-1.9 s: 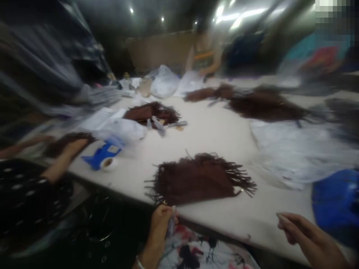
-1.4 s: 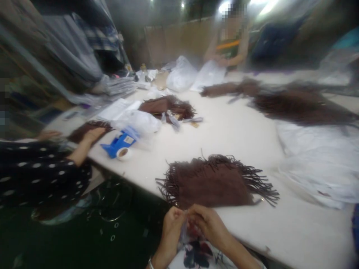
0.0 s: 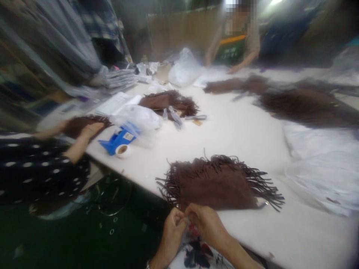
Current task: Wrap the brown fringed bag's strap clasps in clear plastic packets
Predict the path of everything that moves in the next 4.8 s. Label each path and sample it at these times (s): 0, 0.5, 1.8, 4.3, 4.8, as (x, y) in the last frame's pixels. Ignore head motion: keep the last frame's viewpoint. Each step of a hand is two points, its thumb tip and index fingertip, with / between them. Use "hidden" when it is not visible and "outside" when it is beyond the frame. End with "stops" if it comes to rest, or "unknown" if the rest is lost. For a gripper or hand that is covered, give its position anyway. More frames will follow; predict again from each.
small clear plastic packet: (188, 226) (189, 223) (186, 232) (193, 236) (194, 237)
left hand: (188, 217)/(185, 220) (192, 218)/(187, 221) (187, 217)/(187, 223) (193, 229)/(195, 225) (193, 228)/(195, 225)
right hand: (194, 217)/(188, 219) (197, 219)/(191, 214) (197, 217)/(195, 221) (194, 231)/(192, 233) (194, 229)/(193, 234)

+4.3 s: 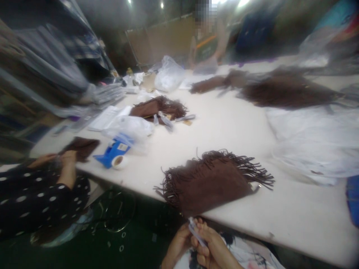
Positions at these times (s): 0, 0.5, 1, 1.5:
left hand: (196, 224)/(197, 221) (195, 223)/(196, 220) (190, 218)/(196, 220) (192, 213)/(196, 216)

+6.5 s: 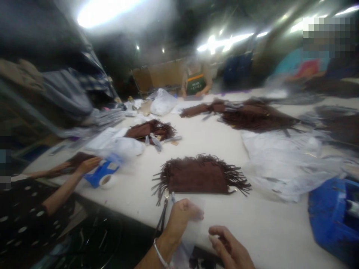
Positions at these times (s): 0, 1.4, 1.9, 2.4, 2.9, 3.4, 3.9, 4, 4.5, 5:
long clear plastic packet: (190, 233) hidden hidden (171, 223) (166, 235) (130, 248) (131, 259) (131, 259) (136, 256) (141, 256)
left hand: (201, 208)/(197, 212) (108, 185)/(107, 178) (106, 175)/(102, 181) (109, 179)/(109, 183) (171, 228)/(173, 230) (132, 243)/(127, 249) (132, 255)/(132, 262) (134, 255)/(133, 262) (140, 253)/(139, 258) (142, 251)/(143, 259)

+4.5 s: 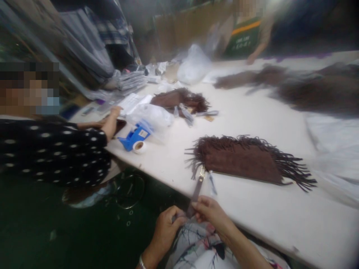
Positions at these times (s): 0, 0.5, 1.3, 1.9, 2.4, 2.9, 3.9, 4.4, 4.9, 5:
brown fringed bag: (242, 159) (243, 159) (243, 159) (243, 160) (239, 164) (239, 165) (234, 170) stops
long clear plastic packet: (179, 219) (183, 220) (188, 220) (190, 216) (178, 224) (190, 218) (192, 208) (196, 207) (196, 209) (195, 210)
left hand: (184, 218)/(183, 221) (185, 217)/(185, 222) (189, 216)/(189, 221) (192, 210)/(192, 216) (182, 214)/(180, 222) (198, 202)/(196, 210) (194, 202)/(194, 202) (200, 195)/(198, 195) (204, 190)/(200, 193) (203, 189)/(199, 193)
right hand: (192, 203)/(198, 207) (192, 201)/(197, 206) (193, 200)/(198, 207) (192, 207)/(195, 213) (204, 196)/(200, 186) (205, 198)/(199, 194) (207, 198)/(203, 194) (208, 197)/(202, 192) (212, 200)/(205, 190) (213, 202)/(207, 193)

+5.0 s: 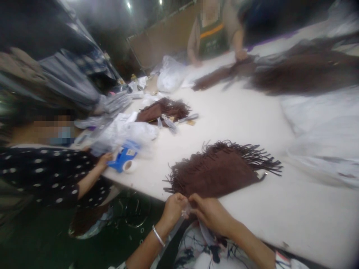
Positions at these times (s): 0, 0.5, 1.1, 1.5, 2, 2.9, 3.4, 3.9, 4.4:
long clear plastic packet: (182, 223) (181, 225) (181, 226) (181, 226) (180, 226) (179, 236) (174, 246) (178, 243) (174, 244)
left hand: (189, 198)/(187, 202) (190, 199)/(188, 202) (190, 196)/(187, 201) (188, 196)/(186, 201) (187, 195)/(187, 202) (189, 200)/(187, 204) (182, 214)/(184, 220) (187, 210)/(187, 213) (186, 216)/(186, 221)
right hand: (197, 211)/(192, 203) (196, 213)/(191, 211) (196, 212)/(192, 211) (196, 217)/(190, 216) (195, 218)/(192, 219) (194, 217)/(195, 221) (193, 215)/(194, 217) (193, 215)/(194, 218) (196, 220)/(191, 220)

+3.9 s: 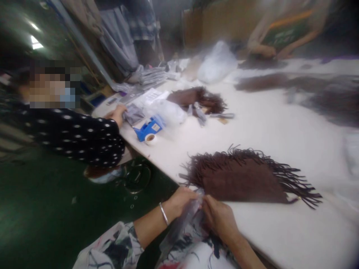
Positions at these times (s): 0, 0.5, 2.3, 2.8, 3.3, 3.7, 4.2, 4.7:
brown fringed bag: (241, 179) (240, 178) hidden hidden (236, 177) (237, 179) (234, 178) (233, 178)
long clear plastic packet: (184, 220) (181, 219) hidden hidden (193, 214) (188, 219) stops
right hand: (205, 203)/(205, 206) (209, 209)/(204, 207) outside outside outside (203, 209)/(199, 211) (200, 205)/(195, 209) (201, 207)/(195, 208)

